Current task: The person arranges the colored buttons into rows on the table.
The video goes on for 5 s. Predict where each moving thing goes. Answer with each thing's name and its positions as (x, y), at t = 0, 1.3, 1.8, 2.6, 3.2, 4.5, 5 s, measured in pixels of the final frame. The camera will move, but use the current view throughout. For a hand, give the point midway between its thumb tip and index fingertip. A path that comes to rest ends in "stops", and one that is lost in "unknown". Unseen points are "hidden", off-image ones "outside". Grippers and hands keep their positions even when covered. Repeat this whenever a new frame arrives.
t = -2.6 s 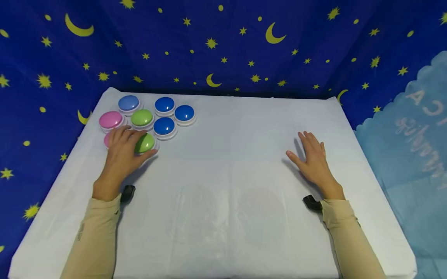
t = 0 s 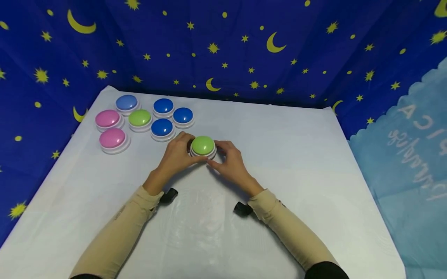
green round button: (203, 146) (218, 132) stops
dark blue round button: (162, 129) (162, 129) (162, 129) (161, 129) (167, 139) (245, 154) (260, 139)
left hand: (200, 150) (210, 134) (191, 148) (154, 132) (161, 144) (237, 158) (248, 147)
right hand: (208, 152) (229, 134) (216, 145) (169, 134) (173, 143) (248, 159) (262, 142)

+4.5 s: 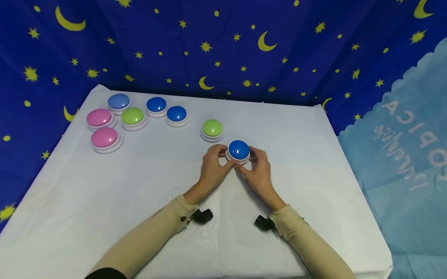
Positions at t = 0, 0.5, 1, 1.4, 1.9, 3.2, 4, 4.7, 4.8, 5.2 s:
dark blue round button: (238, 151) (253, 137) stops
dark blue round button: (176, 115) (176, 115) (176, 115) (176, 115) (176, 115) (176, 115) (173, 120) (186, 152) (189, 155) (209, 164)
left hand: (231, 155) (241, 144) (242, 141) (242, 142) (221, 157) (166, 123) (167, 122) (181, 155) (185, 158) (204, 166)
right hand: (241, 156) (255, 139) (255, 137) (256, 137) (240, 150) (178, 128) (175, 125) (189, 158) (193, 161) (213, 169)

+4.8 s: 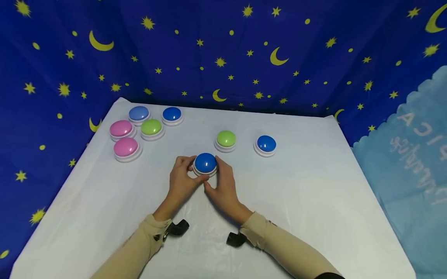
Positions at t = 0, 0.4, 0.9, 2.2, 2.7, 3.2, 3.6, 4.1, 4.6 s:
dark blue round button: (205, 164) (224, 173) (253, 171) (304, 150) stops
left hand: (201, 167) (219, 174) (246, 173) (295, 160) (296, 159) (296, 163) (296, 166) (285, 178) (250, 183)
right hand: (208, 170) (227, 177) (253, 175) (304, 152) (305, 151) (305, 151) (307, 152) (297, 159) (248, 172)

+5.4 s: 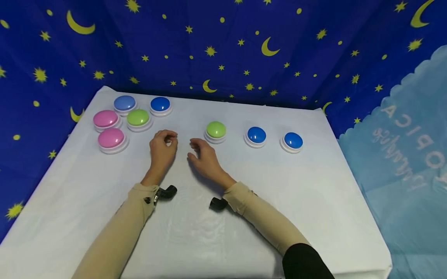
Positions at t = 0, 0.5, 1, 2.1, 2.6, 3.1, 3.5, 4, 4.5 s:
dark blue round button: (161, 105) (161, 105) (161, 105) (168, 122) (177, 145) (208, 163) (239, 169) (287, 170) (313, 164)
left hand: (174, 136) (159, 118) (154, 114) (154, 127) (163, 150) (194, 166) (227, 173) (274, 182) (297, 186)
right hand: (188, 147) (176, 123) (167, 109) (167, 123) (179, 147) (210, 164) (242, 169) (289, 172) (315, 166)

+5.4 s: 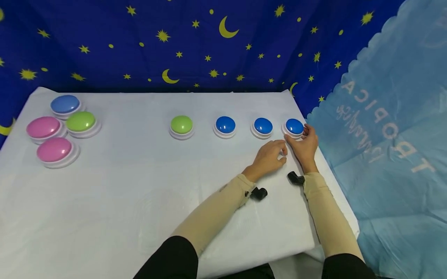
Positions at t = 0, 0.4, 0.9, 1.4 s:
left hand: (283, 156) (282, 155) (281, 156) (267, 167)

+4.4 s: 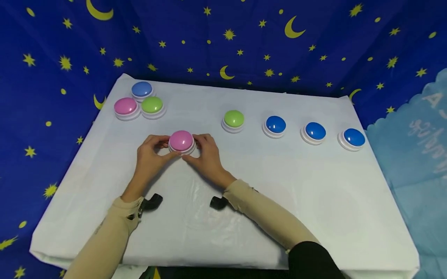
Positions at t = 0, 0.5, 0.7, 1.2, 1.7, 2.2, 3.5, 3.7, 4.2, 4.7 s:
pink round button: (182, 142) (220, 152) (228, 152) stops
green round button: (152, 106) (152, 106) (152, 106) (152, 106) (152, 106) (152, 106) (152, 108) (154, 111) (165, 131) (181, 165)
left hand: (173, 145) (211, 155) (219, 155) (222, 154) (210, 154) (173, 144) (142, 118) (141, 120) (150, 137) (167, 170)
right hand: (185, 147) (223, 157) (231, 157) (235, 157) (234, 154) (185, 169) (153, 109) (154, 112) (166, 133) (183, 167)

